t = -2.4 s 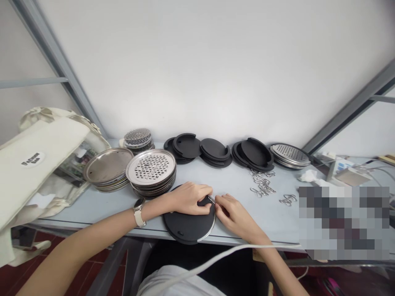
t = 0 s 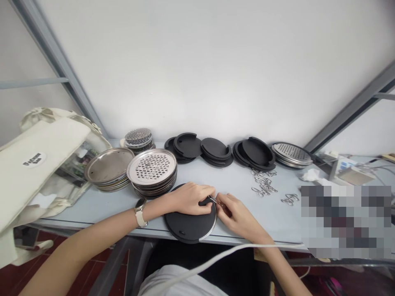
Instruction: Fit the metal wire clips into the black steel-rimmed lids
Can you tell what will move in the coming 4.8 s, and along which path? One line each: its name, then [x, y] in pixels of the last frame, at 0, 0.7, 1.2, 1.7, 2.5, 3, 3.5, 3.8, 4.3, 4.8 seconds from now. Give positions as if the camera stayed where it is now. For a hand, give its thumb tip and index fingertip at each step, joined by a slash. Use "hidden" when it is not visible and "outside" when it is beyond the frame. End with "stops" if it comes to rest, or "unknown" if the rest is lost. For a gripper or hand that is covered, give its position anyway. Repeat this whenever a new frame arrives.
left hand: [210, 205]/[208, 201] [210, 205]/[208, 201] [210, 204]/[209, 200] [210, 204]/[209, 199] [210, 204]/[215, 196] [211, 204]/[218, 198] [211, 205]/[219, 199] [211, 205]/[217, 200] stops

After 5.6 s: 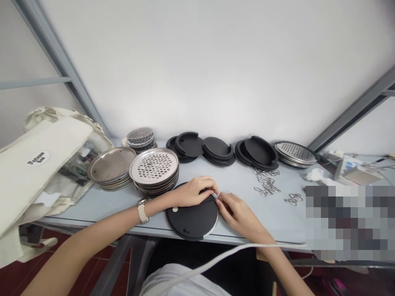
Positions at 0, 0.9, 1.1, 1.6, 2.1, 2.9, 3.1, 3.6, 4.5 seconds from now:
left hand: [213, 191]/[219, 195] [212, 200]/[218, 197] [212, 199]/[217, 197] [212, 200]/[216, 197] [211, 201]/[214, 187] [210, 198]/[216, 188] [212, 198]/[217, 189] [213, 192]/[217, 194] [210, 191]/[213, 192]

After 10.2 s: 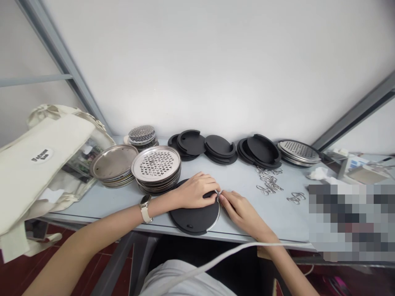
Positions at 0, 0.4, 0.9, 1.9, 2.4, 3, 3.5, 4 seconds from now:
left hand: [216, 195]/[216, 196] [216, 196]/[216, 197] [215, 193]/[214, 194] [216, 191]/[221, 193] [213, 186]/[217, 187] [213, 187]/[217, 188] [211, 187]/[214, 189] [216, 195]/[216, 191]
right hand: [222, 196]/[223, 208] [219, 199]/[222, 204] [223, 199]/[224, 201] [225, 196]/[221, 198] [224, 197]/[219, 192] [222, 198]/[219, 200] stops

